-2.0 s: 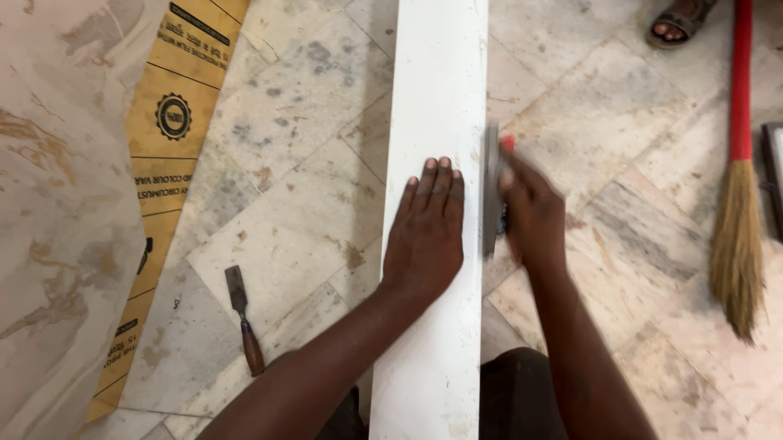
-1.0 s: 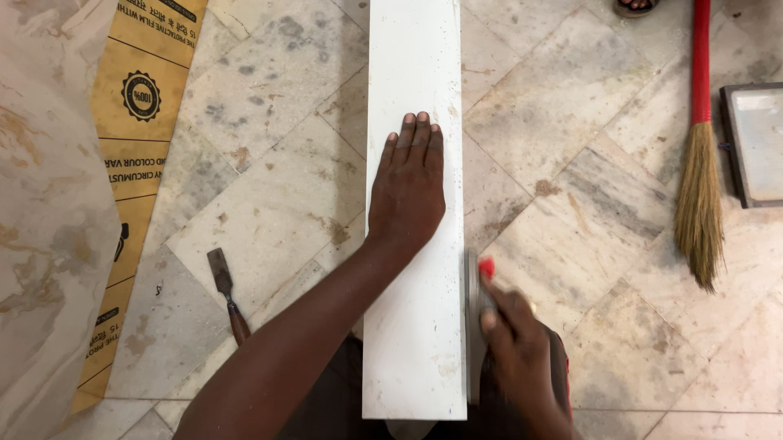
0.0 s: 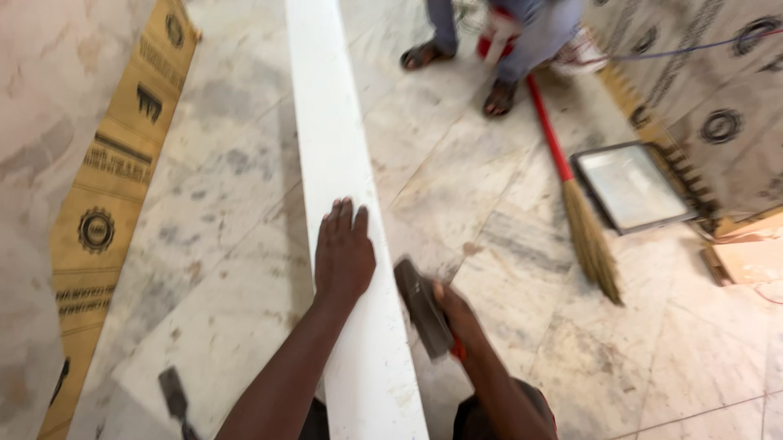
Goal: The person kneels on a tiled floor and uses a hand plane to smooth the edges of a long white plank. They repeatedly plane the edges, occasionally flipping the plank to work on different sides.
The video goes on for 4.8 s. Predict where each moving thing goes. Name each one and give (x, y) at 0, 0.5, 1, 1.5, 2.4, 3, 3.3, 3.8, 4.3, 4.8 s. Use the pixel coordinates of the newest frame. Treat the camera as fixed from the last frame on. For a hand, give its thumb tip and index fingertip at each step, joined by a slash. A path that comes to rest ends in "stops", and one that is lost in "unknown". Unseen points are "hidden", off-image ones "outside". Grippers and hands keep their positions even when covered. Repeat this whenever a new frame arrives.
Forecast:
metal hand plane with red handle: (425, 308) (458, 341) (464, 365) (439, 389) (431, 418) (428, 390) (402, 286) outside (405, 299) (407, 319)
long white plank: (339, 183) (344, 166) (341, 203) (348, 254) (348, 263) (340, 264) (344, 264) (346, 270) (340, 253) (341, 257)
left hand: (365, 237)/(361, 208) (412, 283)/(392, 240) (388, 344)/(364, 304) (431, 396)/(405, 339) (395, 339)/(377, 299) (391, 340)/(373, 297) (390, 339)/(375, 298) (388, 332)/(359, 293) (388, 327)/(365, 288) (372, 322)/(360, 288)
right hand: (439, 287)/(418, 287) (474, 324)/(429, 316) (479, 339)/(431, 339) (446, 363)/(427, 339) (438, 405)/(431, 370) (437, 369)/(429, 341) (402, 266)/(394, 248) (446, 418)/(438, 382) (408, 281)/(404, 261) (409, 301)/(406, 274)

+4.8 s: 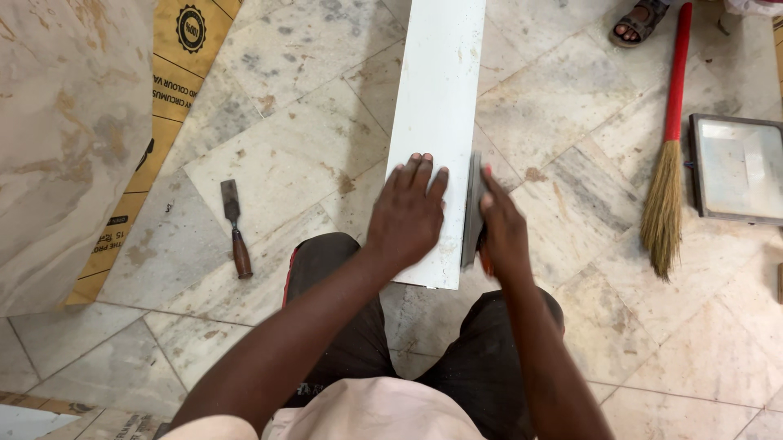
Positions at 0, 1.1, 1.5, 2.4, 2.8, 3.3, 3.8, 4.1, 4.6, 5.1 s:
metal hand plane with red handle: (475, 211) (482, 92) (468, 259) (485, 102) (474, 253) (453, 297) (453, 298) (465, 307) (462, 298) (468, 259)
long white plank: (434, 122) (436, 111) (439, 119) (440, 116) (438, 137) (431, 130) (426, 134) (428, 138) stops
left hand: (441, 201)/(438, 166) (439, 180)/(443, 145) (440, 181)/(444, 144) (442, 178)/(445, 142) (447, 180)/(456, 148) (446, 188)/(449, 196) (487, 191)/(467, 191) (453, 194)/(449, 163) (447, 193)/(440, 156) (447, 199)/(442, 160)
right hand: (486, 192)/(487, 169) (495, 74)/(491, 59) (483, 254)/(483, 226) (492, 83)/(488, 62) (489, 236)/(484, 212) (470, 281)/(455, 262) (468, 282)/(455, 261) (482, 293)/(476, 265) (478, 284)/(475, 257) (484, 230)/(483, 209)

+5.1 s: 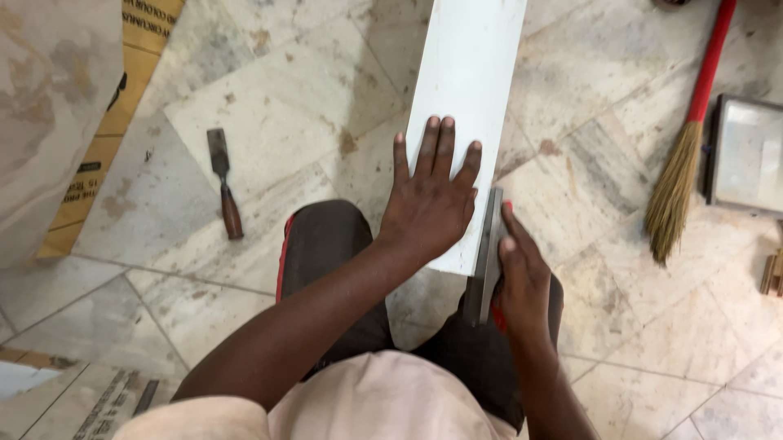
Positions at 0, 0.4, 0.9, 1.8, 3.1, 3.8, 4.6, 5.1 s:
metal hand plane with red handle: (486, 257) (505, 177) (492, 264) (499, 213) (489, 265) (485, 276) (506, 243) (478, 300)
long white plank: (459, 116) (463, 114) (461, 120) (460, 126) (460, 129) (457, 130) (454, 135) (455, 138)
left hand: (475, 188)/(475, 140) (476, 188)/(477, 143) (476, 189)/(477, 140) (476, 186)/(478, 141) (478, 185)/(477, 139) (475, 186)/(473, 139) (467, 187)/(468, 142) (460, 179)/(468, 135)
right hand: (511, 229)/(511, 202) (528, 160)/(524, 136) (515, 247)/(519, 216) (523, 192)/(519, 161) (510, 248)/(513, 220) (501, 258)/(506, 224) (534, 234)/(524, 208) (500, 291)/(490, 260)

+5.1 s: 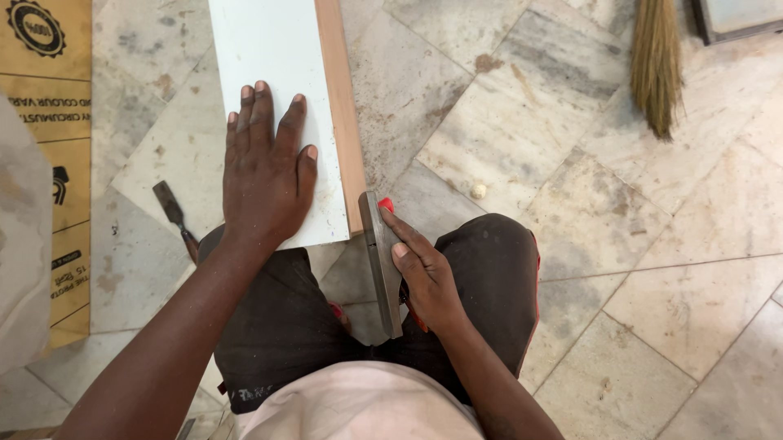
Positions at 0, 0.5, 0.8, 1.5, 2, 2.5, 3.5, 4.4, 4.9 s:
metal hand plane with red handle: (383, 264) (365, 278) (358, 243) (376, 245) (362, 286) (369, 280) (359, 303) (359, 217) (356, 276)
long white plank: (286, 108) (273, 110) (285, 96) (289, 88) (286, 81) (286, 81) (288, 81) (279, 71) (282, 75)
left hand: (309, 149)/(295, 98) (301, 156)/(280, 106) (313, 162)/(292, 110) (318, 159)/(296, 106) (316, 157)/(294, 104) (318, 156)/(292, 102) (319, 153)/(296, 102) (313, 155)/(287, 103) (314, 159)/(287, 105)
right hand: (400, 248)/(389, 216) (379, 274)/(373, 239) (370, 245)/(371, 204) (389, 246)/(390, 206) (360, 255)/(366, 209) (374, 253)/(377, 210) (356, 263)/(360, 215) (365, 204)/(368, 164) (361, 257)/(368, 210)

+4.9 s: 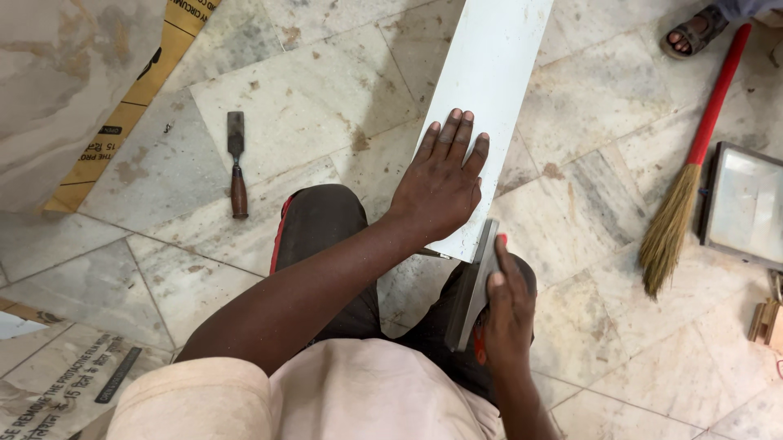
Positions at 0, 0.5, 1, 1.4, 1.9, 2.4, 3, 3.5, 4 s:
metal hand plane with red handle: (473, 285) (515, 156) (501, 201) (514, 181) (509, 192) (500, 201) (473, 261) (477, 259) (496, 192)
long white plank: (475, 112) (477, 105) (473, 113) (459, 121) (470, 112) (476, 114) (467, 110) (473, 107) (467, 113)
left hand: (478, 181)/(479, 134) (478, 180)/(480, 135) (479, 183)/(483, 135) (478, 178)/(479, 130) (471, 196)/(472, 203) (471, 213)/(474, 221) (478, 173)/(481, 130) (477, 181)/(482, 137) (475, 182)/(481, 141)
right hand: (500, 270)/(503, 238) (536, 133)/(533, 111) (525, 179)/(523, 156) (543, 168)/(531, 146) (537, 180)/(524, 159) (526, 186)/(513, 164) (491, 256)/(489, 227) (498, 255)/(499, 227) (516, 170)/(515, 153)

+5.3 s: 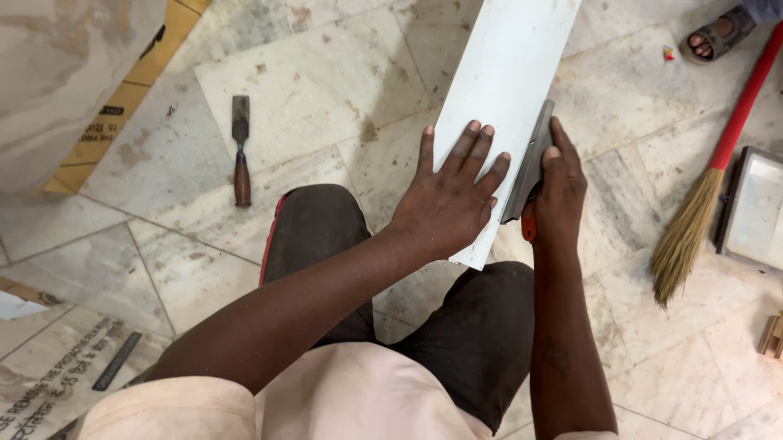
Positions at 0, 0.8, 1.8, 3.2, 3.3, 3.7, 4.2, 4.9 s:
metal hand plane with red handle: (530, 165) (527, 156) (551, 126) (547, 147) (517, 230) (565, 99) (529, 186) (589, 59)
long white plank: (491, 117) (491, 112) (519, 71) stops
left hand: (491, 198)/(503, 152) (489, 195)/(500, 149) (526, 124)/(530, 72) (529, 125)/(533, 71) (527, 124)/(532, 73) (532, 118)/(536, 65) (533, 116)/(537, 64) (538, 108)/(549, 58)
right hand: (552, 148)/(548, 124) (551, 137)/(549, 115) (584, 99)/(582, 78) (581, 136)/(575, 115) (541, 218)/(542, 188) (598, 76)/(599, 51) (558, 172)/(551, 147) (636, 33)/(624, 15)

